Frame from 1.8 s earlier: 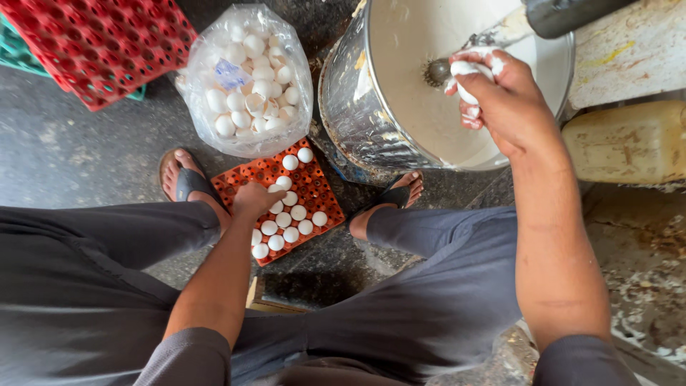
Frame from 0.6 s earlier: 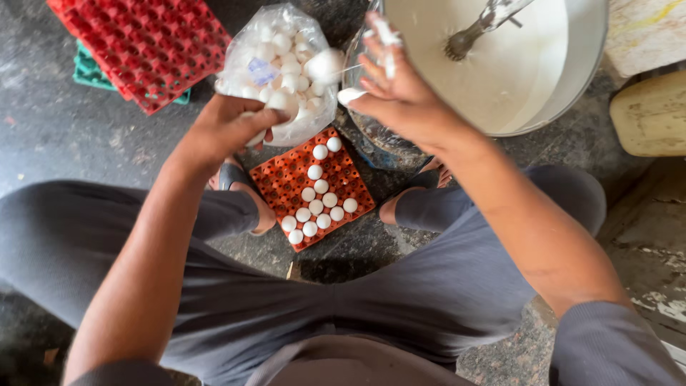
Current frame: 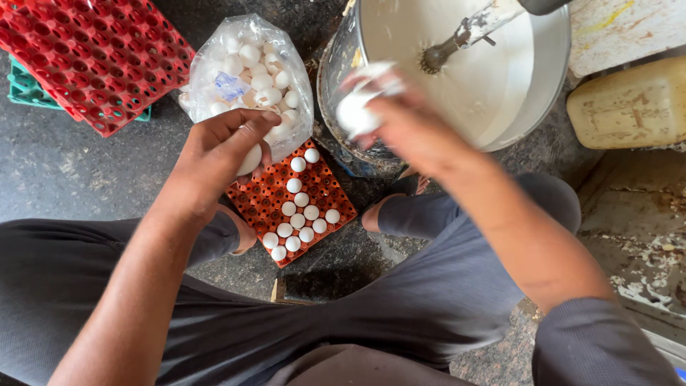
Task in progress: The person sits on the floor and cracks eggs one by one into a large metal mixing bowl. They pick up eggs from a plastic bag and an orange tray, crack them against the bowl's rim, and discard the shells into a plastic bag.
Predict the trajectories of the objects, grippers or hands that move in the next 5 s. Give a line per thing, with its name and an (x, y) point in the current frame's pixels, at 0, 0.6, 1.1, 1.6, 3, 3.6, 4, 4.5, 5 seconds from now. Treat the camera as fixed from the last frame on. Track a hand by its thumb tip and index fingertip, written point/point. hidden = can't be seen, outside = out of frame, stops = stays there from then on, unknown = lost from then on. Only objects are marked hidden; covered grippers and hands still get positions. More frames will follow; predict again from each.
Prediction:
white egg: (358, 113) (476, 67) (478, 80) (469, 85) (489, 50) (282, 109) hidden hidden hidden
white egg: (248, 158) (265, 152) (280, 143) (279, 136) (273, 139) (227, 121) (311, 132) (417, 53) (424, 66)
left hand: (269, 124)/(283, 127) (286, 123)/(292, 133) (305, 121)/(301, 127) (307, 115)/(303, 121) (300, 123)/(294, 124) (233, 88)/(243, 95) (264, 104)/(276, 97) (245, 91)/(253, 92) (265, 95)/(270, 94)
right hand: (374, 99)/(359, 87) (468, 51)/(465, 40) (471, 61)/(456, 61) (463, 67)/(454, 69) (463, 54)/(491, 23) (312, 134)/(314, 43) (318, 113)/(298, 114) (398, 82)/(390, 42) (430, 60)/(420, 44)

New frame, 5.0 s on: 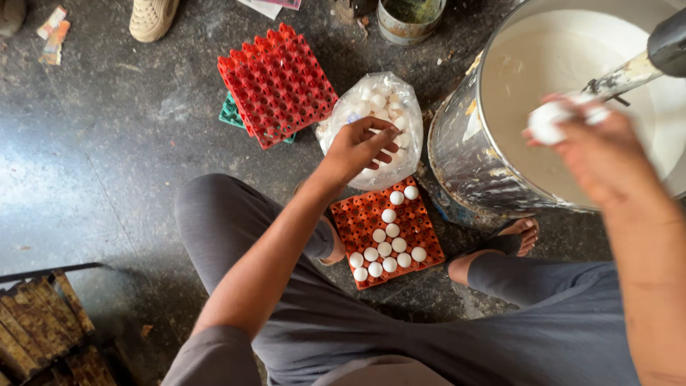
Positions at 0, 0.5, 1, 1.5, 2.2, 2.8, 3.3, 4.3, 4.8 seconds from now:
white egg: (550, 122) (579, 128) (591, 110) (584, 112) (438, 132) hidden hidden hidden hidden
left hand: (392, 131)/(395, 132) (395, 136)/(399, 138) (396, 138)/(398, 139) (395, 130)/(396, 130) (370, 97)/(381, 105) (390, 132)/(393, 136) (416, 192)/(408, 176) (366, 277)/(344, 261) (372, 283)/(357, 258)
right hand: (558, 117)/(549, 102) (571, 116)/(570, 107) (572, 108)/(582, 79) (563, 117)/(565, 96) (423, 137)/(418, 120) (632, 111)/(623, 107) (559, 190)/(555, 178) unknown

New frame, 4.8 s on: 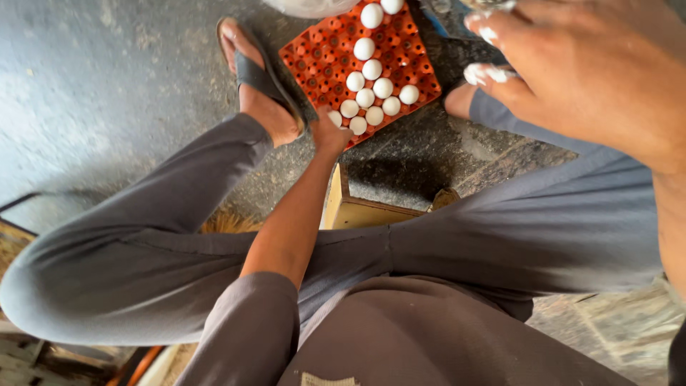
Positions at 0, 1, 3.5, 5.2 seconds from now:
white egg: (343, 131) (347, 129) outside outside
white egg: (333, 118) (339, 113) outside outside
left hand: (351, 134)/(327, 107) (347, 118)/(336, 99) outside outside
right hand: (469, 77)/(476, 20) (470, 100)/(470, 55) outside outside

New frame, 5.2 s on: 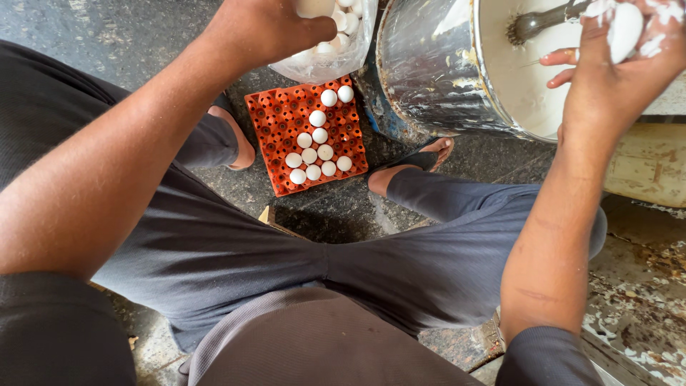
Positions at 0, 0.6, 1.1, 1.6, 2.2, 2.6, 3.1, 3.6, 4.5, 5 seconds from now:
white egg: (624, 30) (545, 60) (354, 9) outside outside outside outside outside outside hidden
white egg: (314, 6) (308, 1) outside (356, 94) (494, 52) (524, 49) (540, 55) (557, 52) (476, 25) hidden
right hand: (595, 29)/(623, 10) (520, 58)/(531, 36) (404, 56)/outside (371, 71)/(344, 68) (484, 48)/(502, 31) (532, 27)/(524, 21) (556, 19)/(539, 29) (574, 15)/(569, 12) outside unknown

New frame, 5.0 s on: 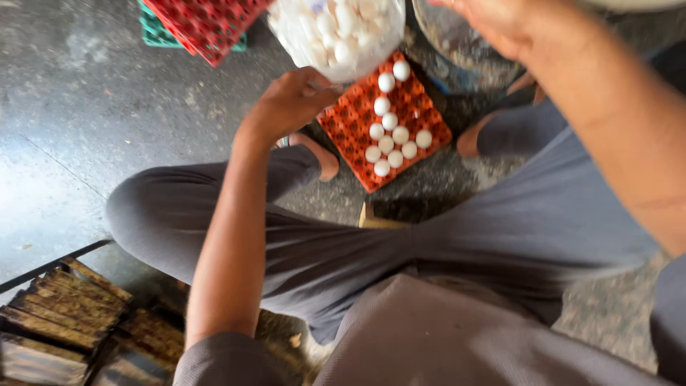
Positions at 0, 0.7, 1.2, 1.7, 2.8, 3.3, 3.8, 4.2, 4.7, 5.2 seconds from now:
white egg: (382, 167) (382, 167) (368, 170) hidden (415, 137) (452, 110) (457, 92) (471, 77) outside outside
white egg: (373, 153) (376, 160) (378, 163) (374, 163) (393, 122) (408, 94) (358, 32) outside outside outside
left hand: (340, 93)/(331, 87) (394, 154)/(373, 140) (385, 149)/(367, 156) (379, 151)/(369, 153) (399, 124)/(384, 113) (422, 92)/(402, 81) (381, 26)/(365, 29) outside outside outside

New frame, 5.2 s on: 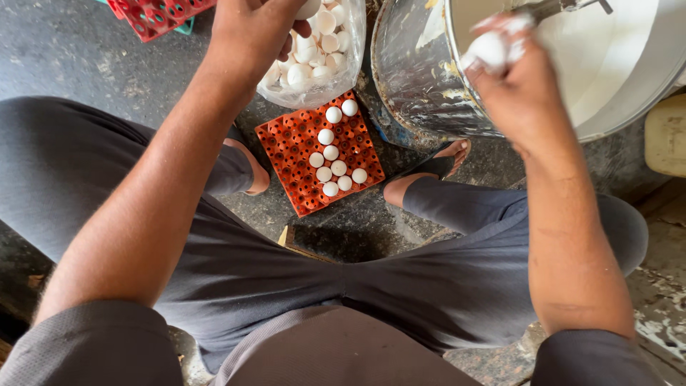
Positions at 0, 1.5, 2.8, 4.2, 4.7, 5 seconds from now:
white egg: (489, 51) (519, 60) (535, 57) hidden hidden hidden
white egg: (303, 6) (272, 9) (277, 18) (281, 43) (392, 116) (515, 35)
left hand: outside/(307, 2) outside (299, 6)/(296, 2) (310, 41)/(293, 29) (298, 53)/(281, 34) (304, 102)/(292, 73)
right hand: (479, 54)/(492, 24) (510, 29)/(516, 27) (532, 12)/(524, 21) (398, 16)/(381, 5) (377, 96)/(373, 97) (480, 57)/(491, 23)

